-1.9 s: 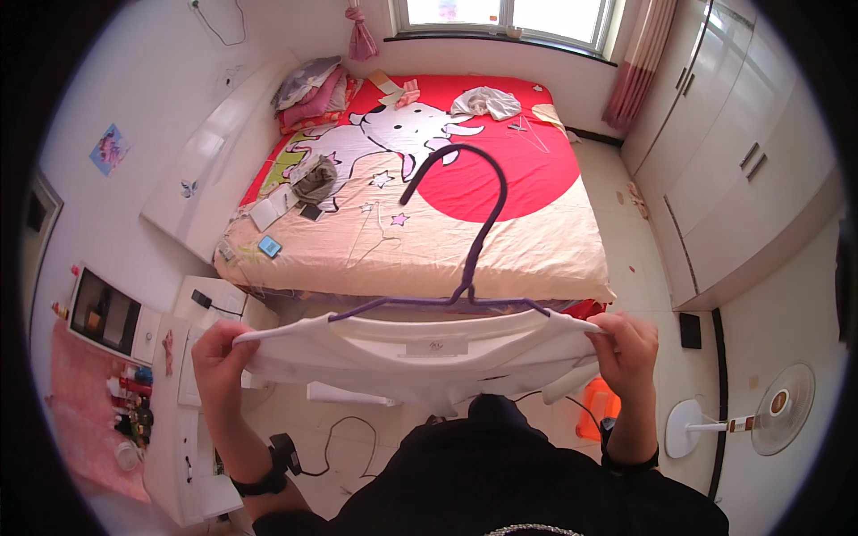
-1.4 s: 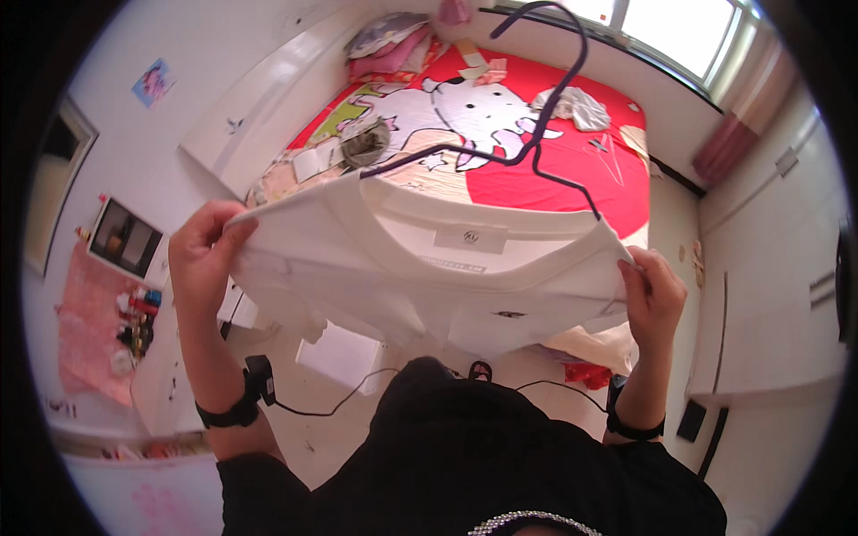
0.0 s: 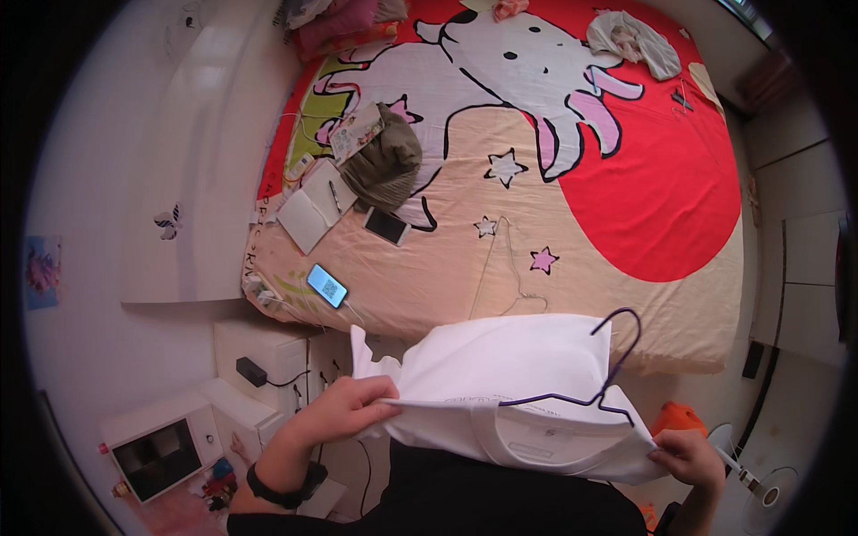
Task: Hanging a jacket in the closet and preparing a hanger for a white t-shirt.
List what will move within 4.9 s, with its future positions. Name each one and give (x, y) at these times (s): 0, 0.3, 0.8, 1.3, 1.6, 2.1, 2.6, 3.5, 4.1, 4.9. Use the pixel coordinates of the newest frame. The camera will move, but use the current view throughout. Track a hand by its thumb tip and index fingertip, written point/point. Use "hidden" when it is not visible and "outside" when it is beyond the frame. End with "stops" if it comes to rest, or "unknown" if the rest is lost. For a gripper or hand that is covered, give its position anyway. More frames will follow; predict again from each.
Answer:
white t-shirt: (509, 395) (526, 432) (455, 377) (484, 279) (490, 279) (473, 370) (481, 359) (488, 345) (495, 345) (496, 316)
purple hanger: (590, 402) (605, 440) (565, 272) (509, 206) (511, 204) (495, 298) (504, 285) (519, 261) stops
left hand: (397, 408)/(390, 405) (406, 469)/(402, 466) (361, 320)/(360, 315) (422, 224)/(420, 222) (436, 221)/(436, 222) (405, 339)/(403, 337) (403, 317)/(402, 314) (442, 374)/(439, 371) (460, 357)/(464, 342) (456, 279)/(449, 265)
right hand: (652, 457)/(653, 448) (670, 478)/(671, 468) (620, 364)/(620, 365) (553, 242)/(555, 240) (552, 242)/(554, 241) (534, 361)/(540, 359) (559, 337)/(561, 333) (525, 378)/(524, 376) (521, 355)/(526, 339) (541, 304)/(553, 292)

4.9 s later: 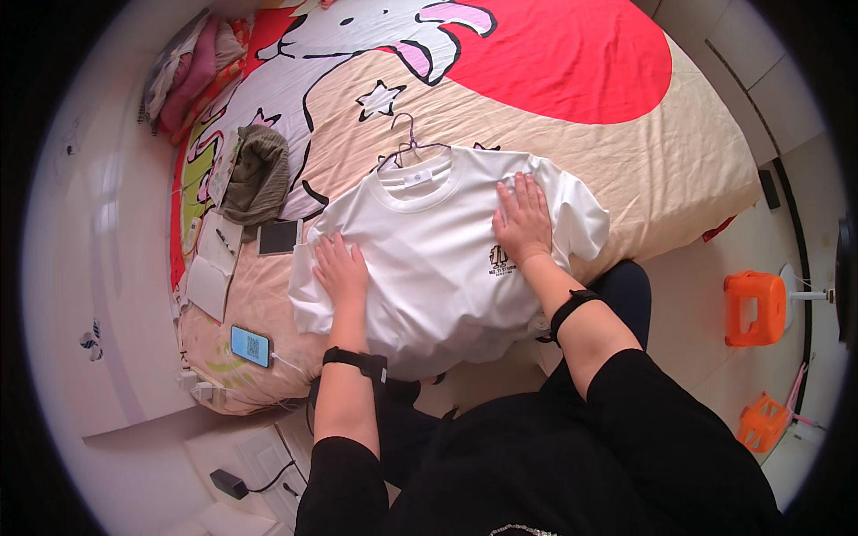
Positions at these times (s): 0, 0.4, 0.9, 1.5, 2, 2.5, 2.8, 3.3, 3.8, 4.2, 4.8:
white t-shirt: (440, 265) (455, 249) (452, 265) (457, 331) (455, 362) (454, 348) (455, 335) (454, 331) (456, 325) stops
purple hanger: (410, 149) (410, 149) (414, 178) (474, 341) (436, 447) (431, 418) (426, 416) (435, 421) (443, 396) (434, 403) (364, 495)
left hand: (355, 246)/(336, 232) (398, 173)/(375, 167) (376, 229)/(371, 216) (409, 338)/(409, 323) (375, 386)/(376, 380) (353, 367)/(355, 361) (346, 353)/(345, 341) (354, 367)/(357, 350) (361, 348)/(358, 330) (394, 334)/(377, 310) (301, 366)/(324, 345)
right hand: (498, 207)/(503, 178) (505, 197)/(508, 172) (505, 203)/(508, 182) (509, 286)/(510, 252) (482, 369)/(482, 362) (498, 352)/(490, 347) (502, 351)/(488, 345) (522, 341)/(509, 343) (538, 312)/(523, 317) (541, 311)/(521, 312) (450, 402)/(420, 378)

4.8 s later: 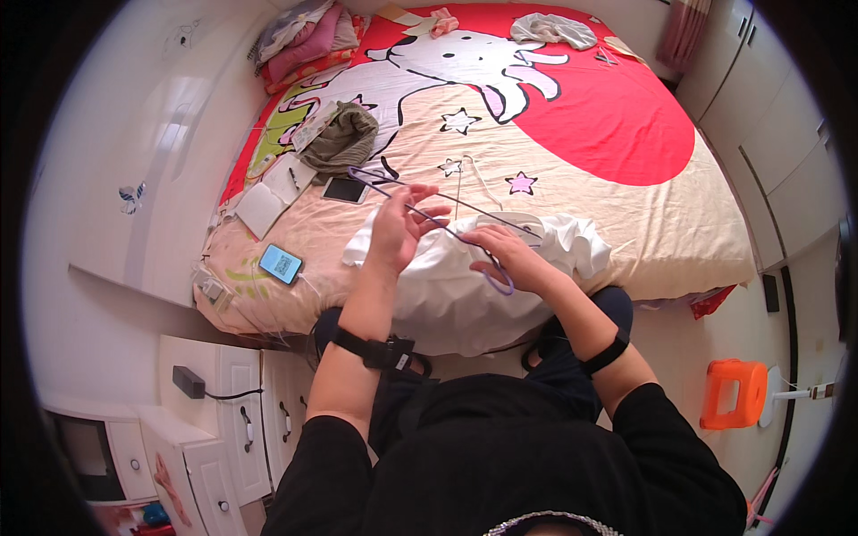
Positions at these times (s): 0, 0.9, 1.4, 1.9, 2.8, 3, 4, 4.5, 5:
white t-shirt: (476, 281) (579, 203) (614, 218) (637, 255) (637, 255) (637, 255) (637, 255) (637, 249) (659, 196)
purple hanger: (436, 221) (466, 137) (466, 201) (387, 209) (374, 222) (403, 186) (475, 210) (446, 215) (485, 215)
small pink cloth: (165, 488) (165, 488) (165, 488) (165, 488) (174, 502) (142, 424) (451, 251) (435, 253) (472, 257)
left hand: (405, 184)/(422, 183) (306, 122)/(327, 117) (381, 106)/(405, 103) (316, 151)/(330, 144) (164, 472)/(162, 471) (117, 400)/(115, 393) (443, 248)/(451, 239) (427, 244)/(428, 236) (462, 243)/(463, 234)
right hand: (478, 263)/(468, 229) (679, 86)/(674, 75) (717, 111)/(709, 104) (450, 290)/(417, 229) (398, 270)/(395, 237) (423, 230)/(423, 206) (452, 202)/(464, 217) (571, 241)/(586, 206) (707, 108)/(712, 111)

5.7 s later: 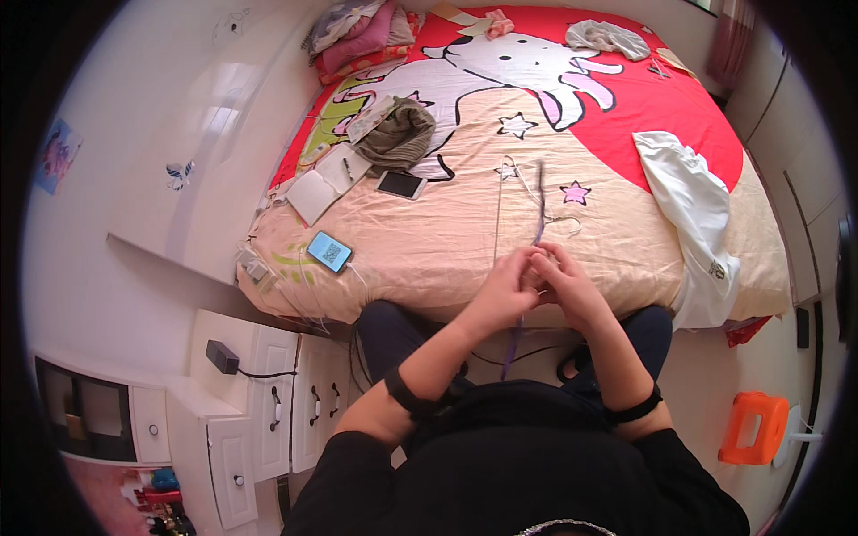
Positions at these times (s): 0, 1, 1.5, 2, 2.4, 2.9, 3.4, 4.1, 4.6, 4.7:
purple hanger: (534, 255) (537, 299) (562, 272) (561, 253) (574, 240) (576, 258) (564, 258) (564, 261) (581, 252) (584, 249)
small pink cloth: (536, 279) (522, 285) (566, 263) (586, 218) (527, 283) (510, 289) (588, 225) (596, 222) (573, 247) (577, 244)
left hand: (536, 286)/(537, 249) (478, 314)/(483, 325) (508, 300)/(503, 308) (505, 287)/(511, 294) (514, 299)/(521, 296) (516, 314)/(530, 307) (505, 297)/(523, 305) (510, 306)/(516, 312) (521, 295)/(525, 304) (524, 296)/(527, 304)
right hand: (532, 258)/(529, 247) (537, 284)/(531, 267) (574, 258)/(575, 258) (602, 221)/(604, 223) (533, 297)/(544, 284) (527, 317)/(512, 295) (574, 262)/(563, 246) (576, 259)/(570, 249) (538, 298)/(530, 280) (550, 294)/(541, 277)

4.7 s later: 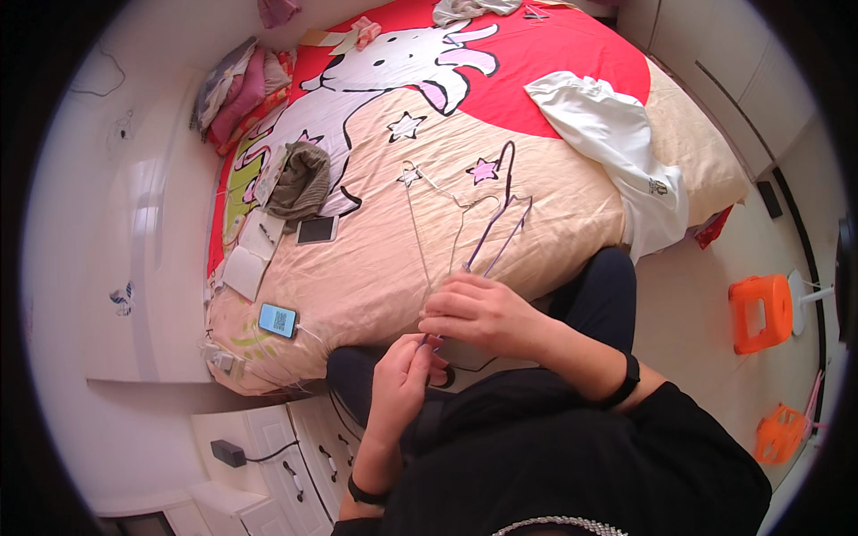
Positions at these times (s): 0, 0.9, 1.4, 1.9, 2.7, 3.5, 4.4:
purple hanger: (476, 268) (517, 223) (491, 250) (446, 296) (396, 266) (386, 199) (399, 186)
small pink cloth: (453, 279) hidden hidden (460, 227) (366, 270) hidden hidden
yellow remote control: hidden hidden hidden hidden hidden (238, 217) (209, 167)
left hand: (428, 342)/(438, 345) (458, 318)/(469, 322) (438, 333)/(446, 334) (411, 369)/(420, 369) (356, 347)/(355, 329) (236, 227)/(233, 225) (223, 164)/(222, 170)
right hand: (452, 333)/(435, 321) (475, 309)/(471, 296) (493, 252)/(479, 243) (475, 238)/(461, 228) (379, 279)/(363, 275) (371, 227)/(365, 221) (365, 221)/(360, 215)

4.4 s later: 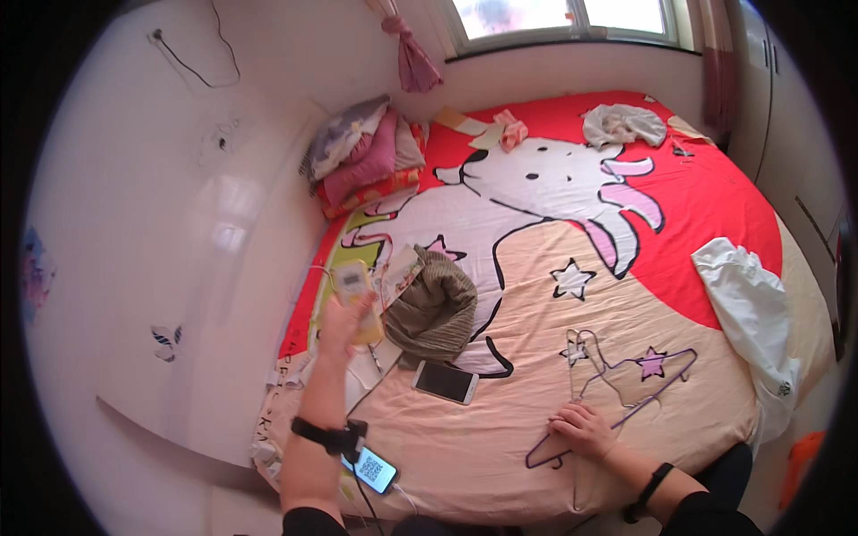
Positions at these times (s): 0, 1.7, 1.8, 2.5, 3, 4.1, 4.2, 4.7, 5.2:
purple hanger: (614, 399) outside outside outside outside outside outside outside outside
small pink cloth: hidden outside outside outside outside outside outside (741, 521) hidden
yellow remote control: (357, 297) (478, 483) (475, 481) (418, 430) stops
left hand: (370, 286)/(362, 287) (492, 530)/(500, 522) (489, 525)/(496, 518) outside outside unknown
right hand: (558, 428)/(555, 422) outside outside outside outside outside unknown

